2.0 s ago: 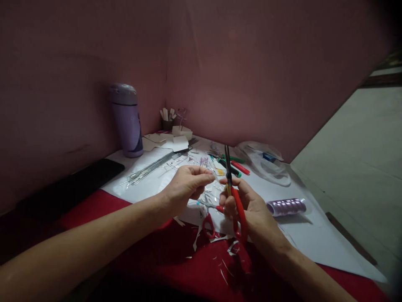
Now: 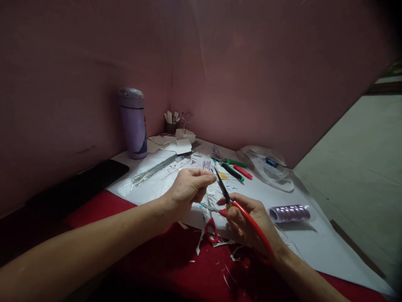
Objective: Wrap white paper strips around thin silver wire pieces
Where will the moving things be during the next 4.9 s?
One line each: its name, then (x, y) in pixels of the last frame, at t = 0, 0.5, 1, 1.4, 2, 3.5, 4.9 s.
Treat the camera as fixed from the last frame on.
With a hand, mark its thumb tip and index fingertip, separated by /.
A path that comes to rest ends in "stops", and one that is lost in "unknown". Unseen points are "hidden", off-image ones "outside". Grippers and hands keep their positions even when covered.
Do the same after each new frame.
red and yellow handled scissors: (231, 204) (230, 204) (230, 204) (231, 204) (232, 204) (241, 191) (219, 175)
right hand: (224, 207)/(222, 208) (225, 208)/(220, 207) (224, 209)/(221, 207) (223, 209)/(220, 207) (223, 209)/(220, 207) (232, 193)/(231, 197) (212, 180)/(214, 189)

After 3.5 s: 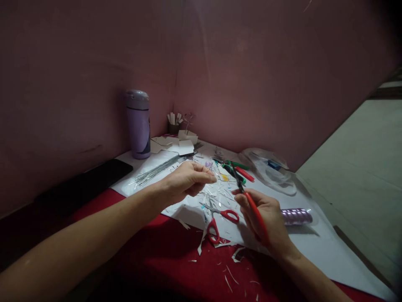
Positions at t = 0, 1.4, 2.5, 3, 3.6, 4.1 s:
red and yellow handled scissors: (243, 192) (229, 179) stops
small white paper strip: (216, 179) (213, 181) (197, 167) (199, 166) (199, 165) (204, 168)
thin silver wire piece: hidden hidden hidden (207, 193) (205, 179) (209, 181)
left hand: (218, 180)/(212, 180) (217, 182)/(213, 182) (199, 162)/(196, 169) (201, 164)/(196, 168) (201, 164)/(199, 167) (206, 167)/(202, 174)
right hand: (234, 194)/(233, 198) (214, 181)/(216, 190) (244, 180)/(245, 190) (214, 191)/(210, 195) (209, 183)/(209, 188) (213, 186)/(211, 183)

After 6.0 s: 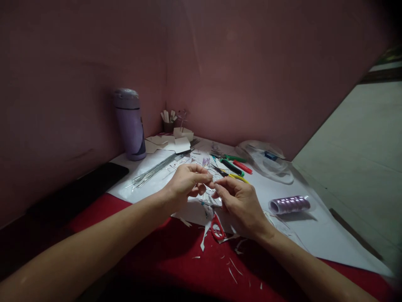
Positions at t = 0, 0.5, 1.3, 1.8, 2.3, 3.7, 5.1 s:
left hand: (214, 178)/(209, 179) (217, 175)/(211, 175) (215, 176)/(215, 177) (217, 176)/(214, 170) (219, 179)/(218, 180) (217, 180)/(214, 181) (215, 182)/(213, 180)
right hand: (216, 185)/(212, 190) (217, 184)/(213, 188) (216, 181)/(216, 183) (219, 178)/(218, 184) (218, 181)/(218, 187) (216, 185)/(214, 186) (215, 183)/(216, 190)

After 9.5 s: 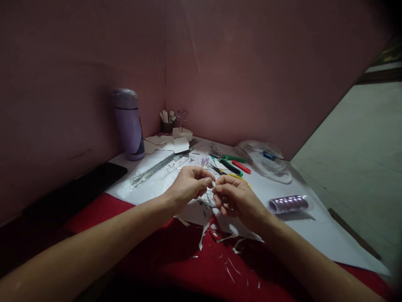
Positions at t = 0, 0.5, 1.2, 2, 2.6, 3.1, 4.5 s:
left hand: (216, 182)/(215, 183) (212, 179)/(213, 179) (214, 178)/(214, 177) (213, 187)/(215, 184) (217, 192)/(217, 189) (216, 186)/(216, 191) (214, 188)/(214, 186)

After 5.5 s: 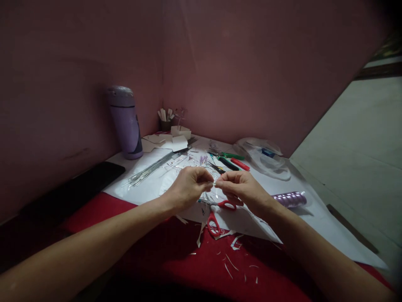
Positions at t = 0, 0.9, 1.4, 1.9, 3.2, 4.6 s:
left hand: (214, 186)/(215, 186) (218, 187)/(212, 192) (217, 185)/(213, 192) (217, 187)/(213, 191) (215, 175)/(214, 190) (215, 174)/(214, 187)

